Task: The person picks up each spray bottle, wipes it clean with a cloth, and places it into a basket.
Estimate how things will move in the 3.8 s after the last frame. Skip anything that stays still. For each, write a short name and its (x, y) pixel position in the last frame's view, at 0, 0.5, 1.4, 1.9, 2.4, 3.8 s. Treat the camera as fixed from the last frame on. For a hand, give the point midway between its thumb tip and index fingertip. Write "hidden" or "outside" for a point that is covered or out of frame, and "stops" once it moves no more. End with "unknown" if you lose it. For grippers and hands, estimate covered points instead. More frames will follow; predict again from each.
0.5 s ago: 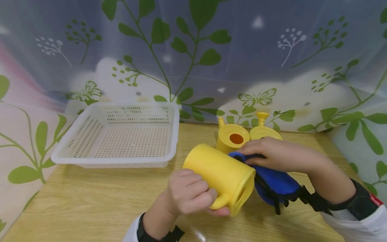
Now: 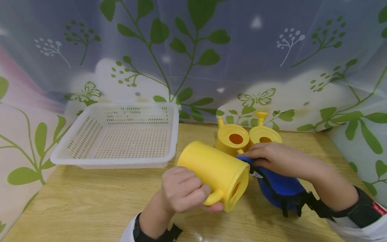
yellow plastic watering can: (214, 173) (217, 174) (211, 174) (199, 160) (200, 159) (111, 126)
blue cloth with black trim: (279, 184) (272, 183) (275, 183) (288, 174) hidden (285, 168)
left hand: (212, 195) (214, 197) (208, 195) (187, 173) (179, 163) (86, 134)
right hand: (242, 160) (232, 157) (239, 159) (264, 147) unknown

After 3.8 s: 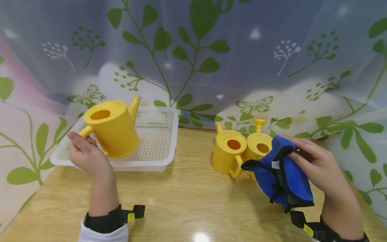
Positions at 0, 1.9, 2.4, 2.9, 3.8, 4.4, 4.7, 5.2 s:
yellow plastic watering can: (112, 128) (98, 134) (101, 136) stops
blue cloth with black trim: (281, 173) (276, 178) (275, 178) (279, 179) (276, 177) (274, 177) stops
left hand: (87, 135) (95, 137) (92, 142) unknown

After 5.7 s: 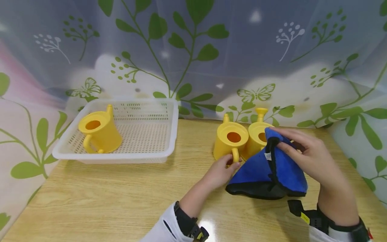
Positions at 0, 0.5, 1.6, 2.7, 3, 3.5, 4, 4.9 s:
yellow plastic watering can: (230, 141) (226, 142) (228, 149) (218, 148) (215, 146) (225, 157) (219, 149) (225, 154)
blue cloth with black trim: (271, 169) (269, 165) (258, 167) (245, 178) (245, 183) (252, 169) (245, 177) (254, 169)
left hand: (237, 160) (226, 145) (221, 141) (208, 139) (205, 138) (217, 146) (205, 139) (210, 142)
right hand: (271, 136) (276, 133) (247, 141) (230, 160) (228, 167) (242, 141) (229, 155) (242, 142)

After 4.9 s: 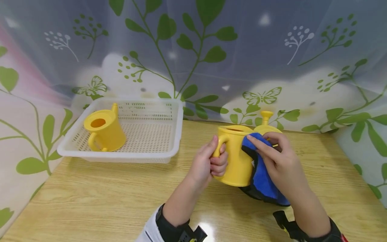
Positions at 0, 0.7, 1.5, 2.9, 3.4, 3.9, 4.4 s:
yellow plastic watering can: (234, 155) (223, 146) (234, 154) (234, 155) (226, 148) (220, 142) (231, 152)
blue cloth with black trim: (261, 171) (252, 186) (260, 169) (261, 170) (255, 178) (252, 187) (260, 172)
left hand: (216, 143) (203, 135) (213, 141) (211, 140) (201, 135) (191, 131) (204, 137)
right hand: (250, 144) (234, 166) (251, 143) (255, 141) (242, 155) (236, 165) (251, 145)

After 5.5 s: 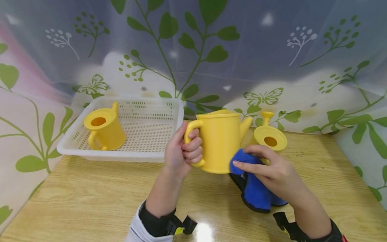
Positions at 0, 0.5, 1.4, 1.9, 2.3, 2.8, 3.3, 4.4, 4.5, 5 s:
yellow plastic watering can: (218, 142) (221, 143) (231, 150) (212, 137) (213, 137) (228, 146) (237, 156) (216, 137) (221, 138) (234, 148)
blue cloth with black trim: (253, 184) (254, 178) (261, 174) (253, 183) (252, 181) (257, 176) (267, 173) (255, 179) (255, 178) (264, 174)
left hand: (188, 130) (190, 131) (199, 136) (181, 129) (181, 129) (195, 134) (205, 139) (183, 130) (186, 132) (199, 138)
right hand: (240, 163) (244, 153) (251, 146) (239, 159) (239, 155) (250, 145) (263, 139) (246, 150) (248, 147) (259, 141)

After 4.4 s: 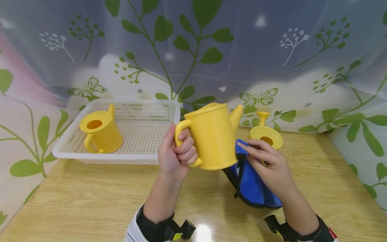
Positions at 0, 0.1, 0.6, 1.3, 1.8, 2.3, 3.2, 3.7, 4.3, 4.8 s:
yellow plastic watering can: (212, 137) (216, 139) (229, 149) (234, 153) (222, 142) (229, 149) (227, 148) (215, 138) (218, 138) (215, 146)
blue cloth with black trim: (250, 179) (251, 178) (259, 174) (264, 171) (254, 176) (260, 174) (259, 175) (258, 185) (270, 171) (272, 171)
left hand: (178, 132) (181, 133) (194, 139) (199, 143) (185, 136) (196, 141) (194, 140) (180, 135) (210, 149) (220, 167)
right hand: (241, 150) (243, 147) (255, 140) (261, 135) (249, 146) (254, 141) (252, 142) (246, 153) (276, 135) (276, 135)

